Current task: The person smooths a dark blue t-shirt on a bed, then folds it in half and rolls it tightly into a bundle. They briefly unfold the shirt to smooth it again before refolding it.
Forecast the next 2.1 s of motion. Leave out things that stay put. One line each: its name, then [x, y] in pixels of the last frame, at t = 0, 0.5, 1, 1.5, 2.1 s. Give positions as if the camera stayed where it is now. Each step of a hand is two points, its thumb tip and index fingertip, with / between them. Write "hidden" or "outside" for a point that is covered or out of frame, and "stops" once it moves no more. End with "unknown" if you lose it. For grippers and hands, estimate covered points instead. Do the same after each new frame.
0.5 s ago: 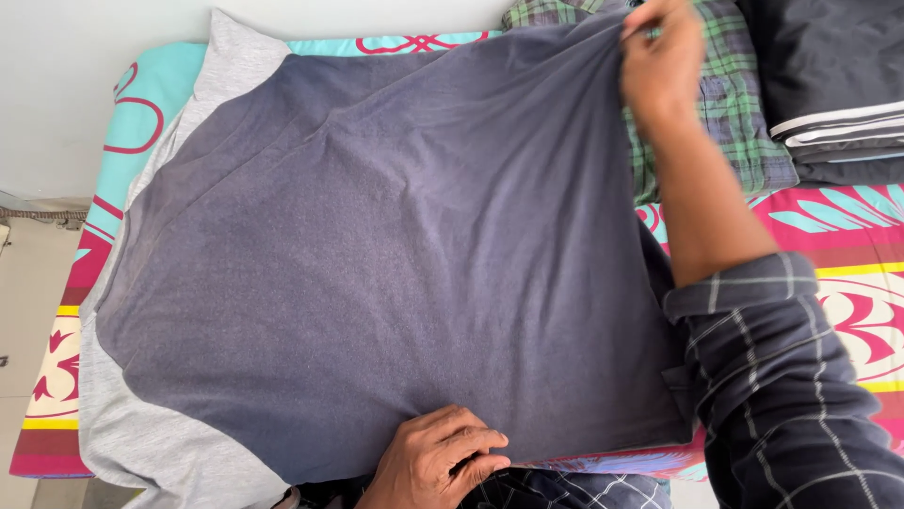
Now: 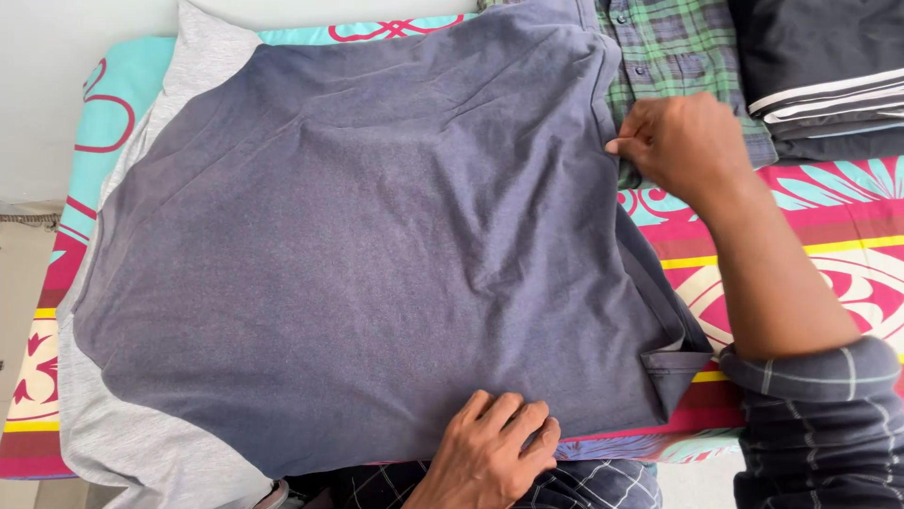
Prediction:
dark blue t-shirt with grey sleeves: [360, 247] [389, 254] stops
left hand: [561, 446]/[547, 428] [578, 429]/[555, 436] stops
right hand: [606, 141]/[632, 140] [620, 182]/[641, 190] [580, 195]/[594, 178] [565, 177]/[577, 152] [591, 139]/[601, 121]

